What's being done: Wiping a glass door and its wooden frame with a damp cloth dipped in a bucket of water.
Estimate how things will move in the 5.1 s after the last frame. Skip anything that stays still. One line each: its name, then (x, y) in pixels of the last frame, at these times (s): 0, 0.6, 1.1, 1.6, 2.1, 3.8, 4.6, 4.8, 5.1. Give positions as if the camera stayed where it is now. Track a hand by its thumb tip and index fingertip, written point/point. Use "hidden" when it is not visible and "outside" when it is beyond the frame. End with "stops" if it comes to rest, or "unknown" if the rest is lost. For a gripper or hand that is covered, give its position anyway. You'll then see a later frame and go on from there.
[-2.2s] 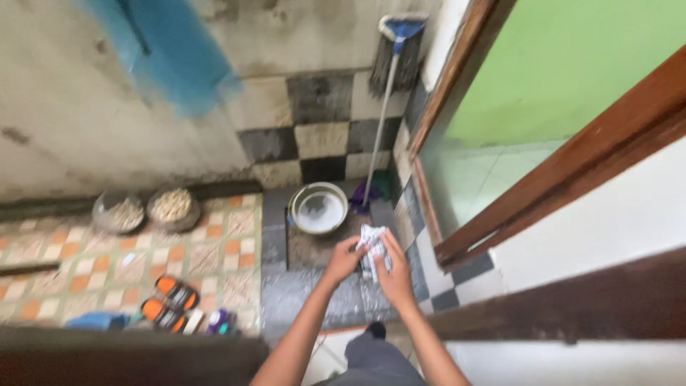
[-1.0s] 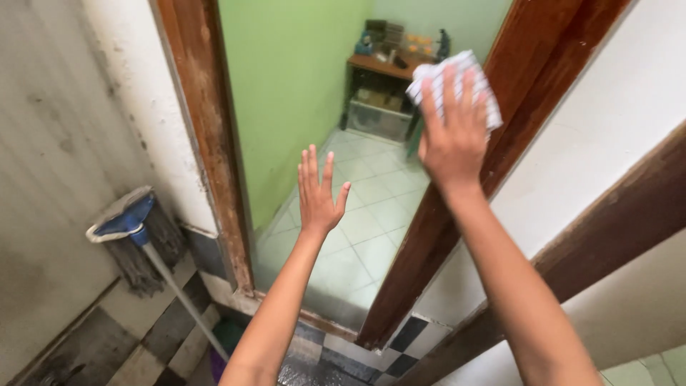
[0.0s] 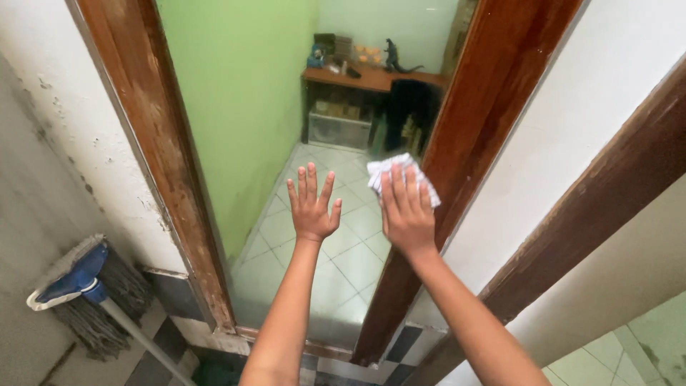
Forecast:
white checkered cloth: (402, 180) (419, 44) (362, 168) (337, 147) hidden hidden outside (314, 99) (260, 161)
left hand: (339, 198)/(331, 171) (336, 201)/(328, 175) (311, 187)/(292, 159) (301, 190)/(289, 164) (297, 193)/(280, 166) (208, 203)/(181, 185) (210, 203)/(182, 186) (212, 207)/(182, 188) (224, 237)/(193, 213)
right hand: (385, 197)/(388, 172) (390, 69)/(395, 11) (355, 177)/(346, 160) (335, 164)/(320, 136) unknown

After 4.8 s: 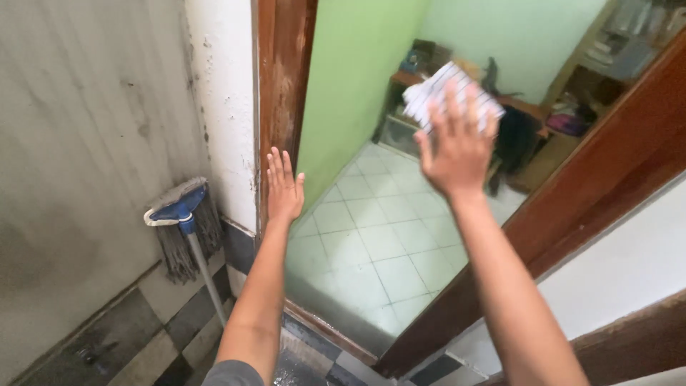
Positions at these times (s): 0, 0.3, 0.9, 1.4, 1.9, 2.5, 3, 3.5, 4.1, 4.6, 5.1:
white checkered cloth: (451, 100) (371, 145) (296, 105) (294, 80) (290, 209) (272, 171) (280, 259) (308, 293) (288, 289) (341, 318) (343, 319)
left hand: (302, 174)/(283, 150) (304, 206)/(285, 175) (279, 266)/(254, 247) (267, 264)/(241, 249) (278, 297)/(251, 288) (261, 313)/(236, 310) (282, 353)/(258, 353) (281, 375)/(260, 374) (288, 372)/(270, 369) (345, 338)/(337, 329) (355, 318)/(341, 320)
right hand: (424, 130)/(436, 99) (373, 162)/(356, 149) (296, 131)/(277, 111) (296, 99)/(280, 86) (292, 226)/(278, 208) (274, 186)/(266, 171) (285, 272)/(269, 259) (312, 307)/(299, 296) (289, 301)/(278, 291) (346, 337)/(337, 316) (393, 356)/(379, 336)

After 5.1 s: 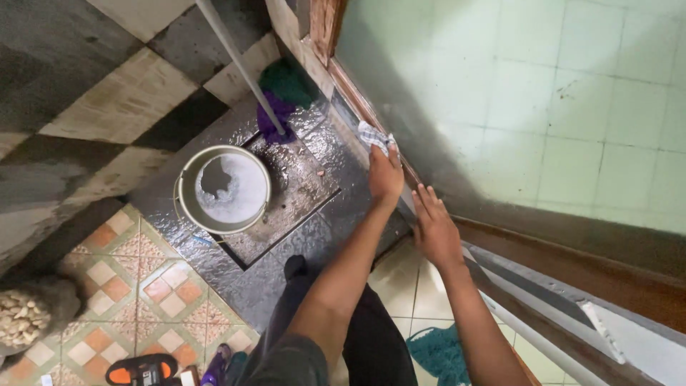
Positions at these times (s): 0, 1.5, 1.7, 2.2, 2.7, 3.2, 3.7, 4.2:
white checkered cloth: (377, 139) (417, 186) (382, 170) (350, 97) (327, 58) (379, 160) (416, 189) (446, 213)
left hand: (394, 147)/(373, 139) (418, 190)/(411, 177) (377, 173)/(369, 168) (359, 107)/(342, 94) (321, 51)/(305, 27) (378, 151)/(373, 133) (409, 189)/(407, 175) (387, 198)/(388, 191)
right hand: (418, 225)/(414, 192) (418, 242)/(424, 223) (404, 235)/(406, 213) (393, 162)/(390, 132) (392, 161)/(394, 129) (389, 173)/(391, 141) (415, 200)/(415, 194) (451, 219)/(453, 216)

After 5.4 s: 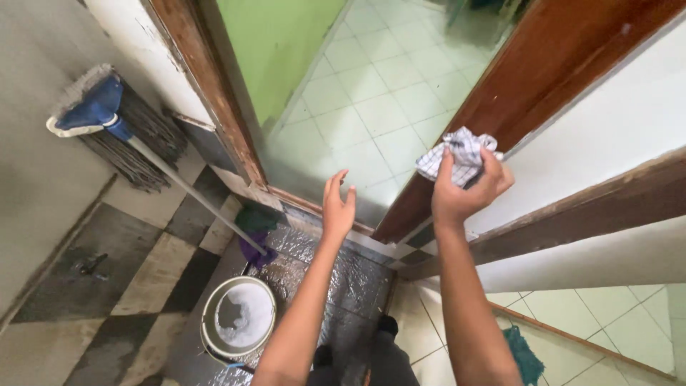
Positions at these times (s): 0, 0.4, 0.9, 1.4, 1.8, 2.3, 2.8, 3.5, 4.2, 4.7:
white checkered cloth: (459, 157) (437, 165) (597, 23) (456, 126) outside (417, 133) (421, 81) outside outside outside
left hand: (352, 189)/(345, 171) (375, 128)/(366, 97) (393, 103)/(388, 68) (392, 106)/(388, 72) (390, 105)/(387, 71) (378, 102)/(386, 72) (362, 100)/(367, 71) (315, 86)/(302, 52) (304, 78)/(290, 43) (210, 34)/outside
right hand: (451, 155)/(487, 152) (420, 171)/(443, 157) (559, 46)/outside (437, 138)/(441, 115) outside (416, 143)/(409, 121) (399, 104)/(416, 65) outside outside outside

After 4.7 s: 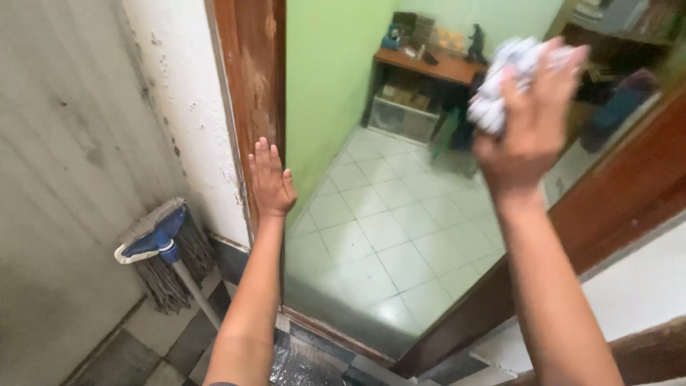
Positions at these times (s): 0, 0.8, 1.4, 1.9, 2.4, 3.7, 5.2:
white checkered cloth: (517, 81) (565, 85) (404, 185) (458, 77) outside (301, 47) outside
left hand: (287, 169)/(273, 144) (286, 169)/(274, 145) (287, 167)/(274, 142) (286, 160)/(270, 138) (293, 109)/(273, 79) (298, 107)/(258, 84) outside
right hand: (489, 103)/(507, 74) (516, 121)/(545, 84) (410, 204)/(389, 188) (429, 118)/(437, 78) outside (320, 70)/(291, 43) outside

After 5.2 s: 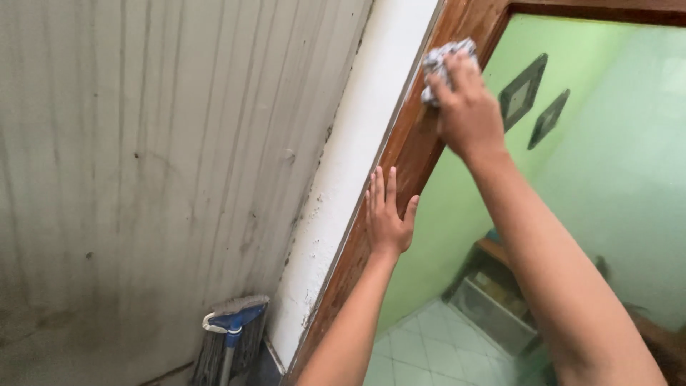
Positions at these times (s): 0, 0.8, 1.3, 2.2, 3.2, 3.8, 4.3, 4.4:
white checkered cloth: (449, 70) (413, 125) outside outside outside outside (505, 112) (588, 103)
left hand: (416, 196)/(390, 166) (414, 201)/(385, 172) (413, 197)/(380, 170) (460, 152)/(437, 112) (442, 150)/(423, 115) (448, 150)/(424, 113) (425, 140)/(418, 110) (427, 143)/(419, 114)
right hand: (448, 97)/(428, 79) (418, 146)/(403, 128) (512, 18)/(488, 6) outside (587, 3)/outside (482, 2)/outside (507, 137)/(502, 121) (584, 125)/(580, 114)

